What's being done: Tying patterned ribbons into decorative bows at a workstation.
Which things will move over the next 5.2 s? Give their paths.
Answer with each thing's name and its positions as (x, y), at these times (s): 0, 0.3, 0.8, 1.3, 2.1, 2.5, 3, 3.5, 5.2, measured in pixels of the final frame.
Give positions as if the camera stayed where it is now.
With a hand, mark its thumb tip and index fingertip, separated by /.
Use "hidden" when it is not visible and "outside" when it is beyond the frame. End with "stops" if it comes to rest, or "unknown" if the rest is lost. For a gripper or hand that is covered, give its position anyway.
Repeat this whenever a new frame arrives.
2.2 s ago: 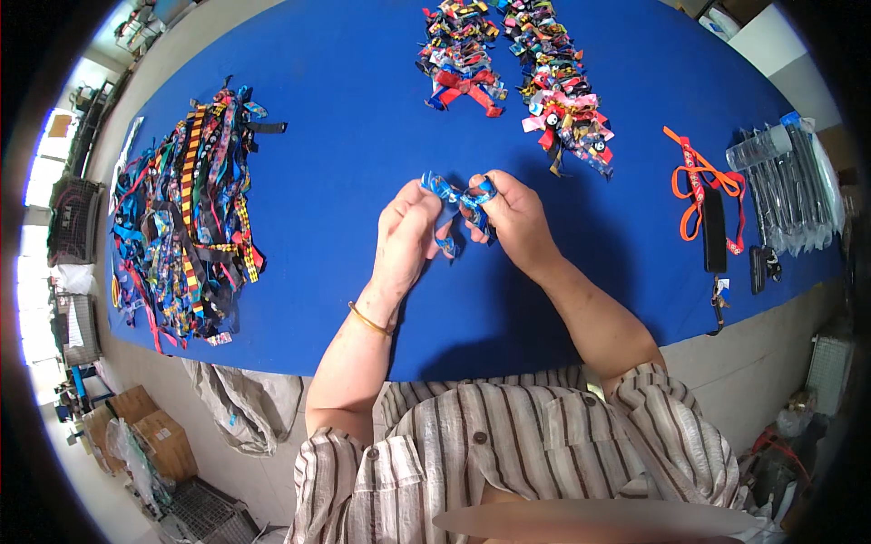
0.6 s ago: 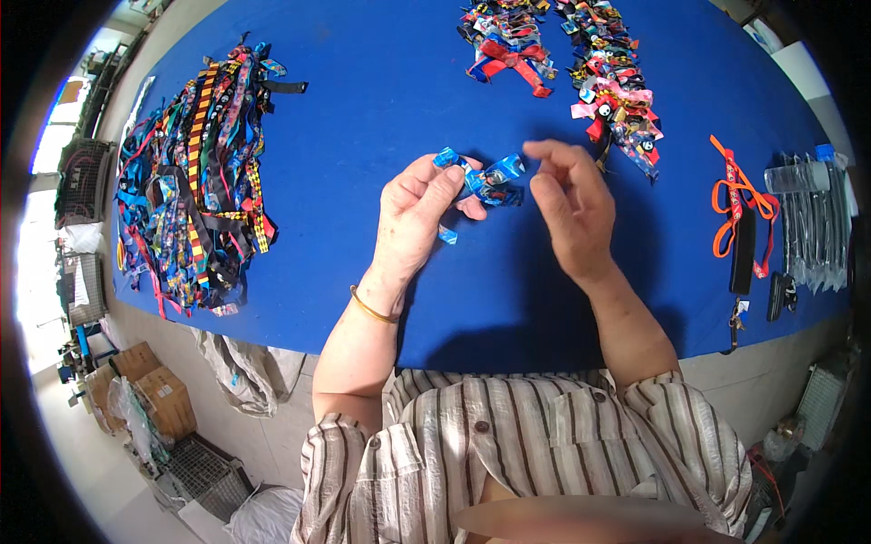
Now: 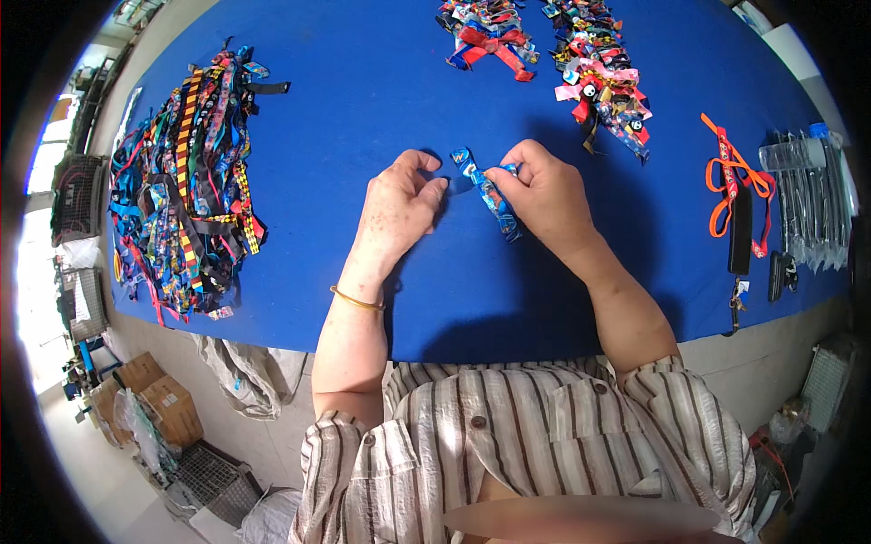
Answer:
left hand: (441, 184)/(440, 173) (454, 194)/(475, 162) (473, 214)/(478, 172) stops
right hand: (495, 171)/(509, 172) (498, 171)/(518, 171) (501, 161)/(517, 159) (475, 158)/(483, 155) (499, 162)/(520, 159) (500, 163)/(517, 159) (499, 232)/(504, 219) (509, 177)/(503, 176) (473, 210)/(478, 181)

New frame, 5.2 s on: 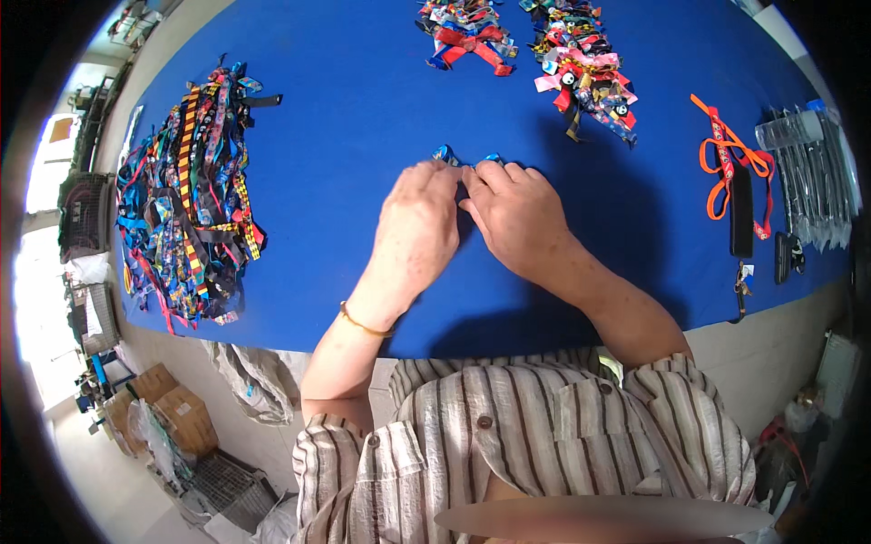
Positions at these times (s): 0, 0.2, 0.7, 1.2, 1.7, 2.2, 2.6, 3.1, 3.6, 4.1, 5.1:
blue patterned ribbon bow: (464, 171) (471, 171) (477, 167) (488, 97) (487, 54) (485, 48) (480, 47) (481, 55) (476, 50) stops
left hand: (440, 193)/(454, 172) (452, 208)/(466, 177) (473, 211)/(475, 174) (471, 196)/(477, 172) (475, 196)/(481, 178) (476, 199)/(482, 181) (475, 200)/(481, 183) (477, 200)/(483, 183) (471, 208)/(476, 196) (469, 206)/(468, 204) (471, 209)/(472, 203)
right hand: (469, 206)/(473, 177) (489, 188)/(490, 170) (490, 165)/(499, 155) (504, 95)/(513, 90) (498, 53)/(508, 51) (495, 47)/(503, 37) (492, 55)/(501, 48) (466, 81)/(481, 79) (456, 149)/(452, 129) (465, 165)/(454, 157) (464, 168)/(454, 157)

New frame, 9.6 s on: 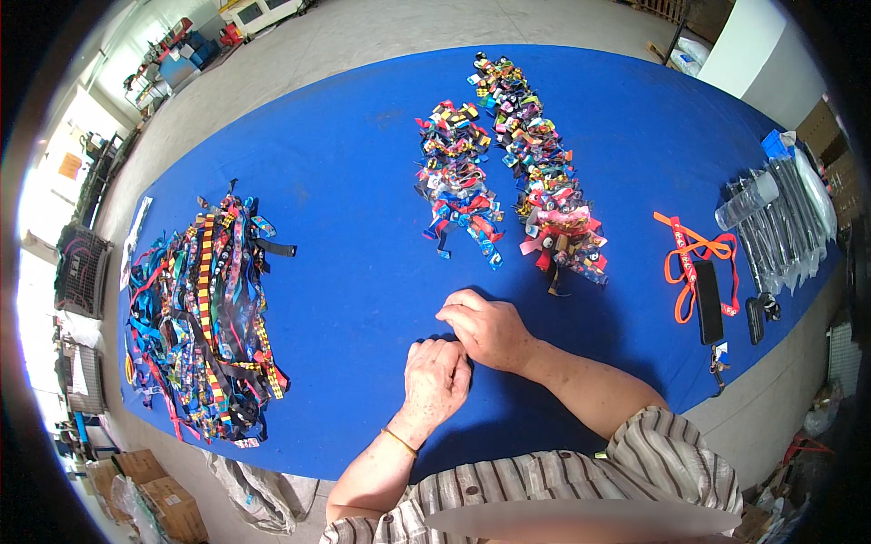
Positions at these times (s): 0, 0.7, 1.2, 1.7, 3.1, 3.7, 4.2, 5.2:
right hand: (455, 324)/(446, 315) (455, 325)/(446, 315) (455, 325)/(446, 315) (456, 325)/(447, 315) outside (720, 518)/(735, 488) (710, 520)/(729, 486) (707, 523)/(727, 489)

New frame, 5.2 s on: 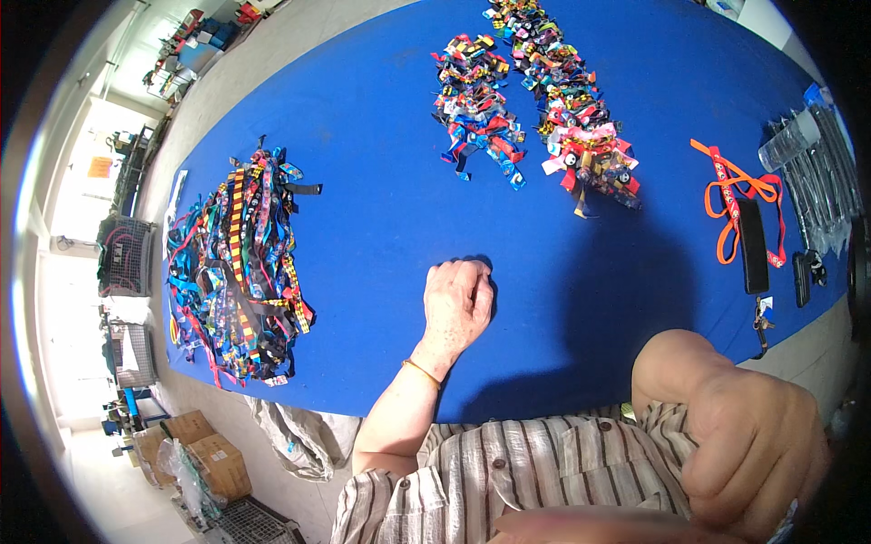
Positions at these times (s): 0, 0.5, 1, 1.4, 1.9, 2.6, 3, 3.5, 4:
yellow and black checkered ribbon: (295, 294) (295, 294) (295, 294) (295, 294) (295, 294) (291, 273) (288, 273) (433, 316) (449, 331)

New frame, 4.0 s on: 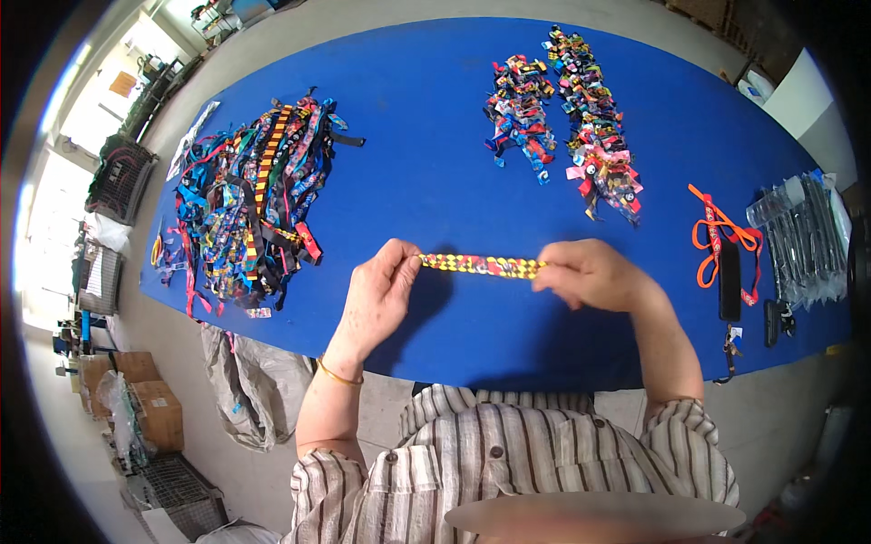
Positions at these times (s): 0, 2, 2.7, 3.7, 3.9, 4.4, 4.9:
yellow and black checkered ribbon: (476, 265) (496, 256) (496, 255) (507, 231) (516, 224) (510, 232) (517, 221)
left hand: (418, 256)/(413, 264) (459, 252)/(451, 247) (420, 246)/(417, 242) (492, 214)/(498, 219) (502, 214)/(507, 218) (501, 232)/(506, 230) (501, 231)/(508, 234)
right hand: (537, 278)/(541, 290) (570, 251)/(575, 251) (533, 248)/(538, 247) (518, 236)/(512, 240) (525, 224)/(518, 229) (515, 228)/(511, 223) (528, 212)/(524, 218)

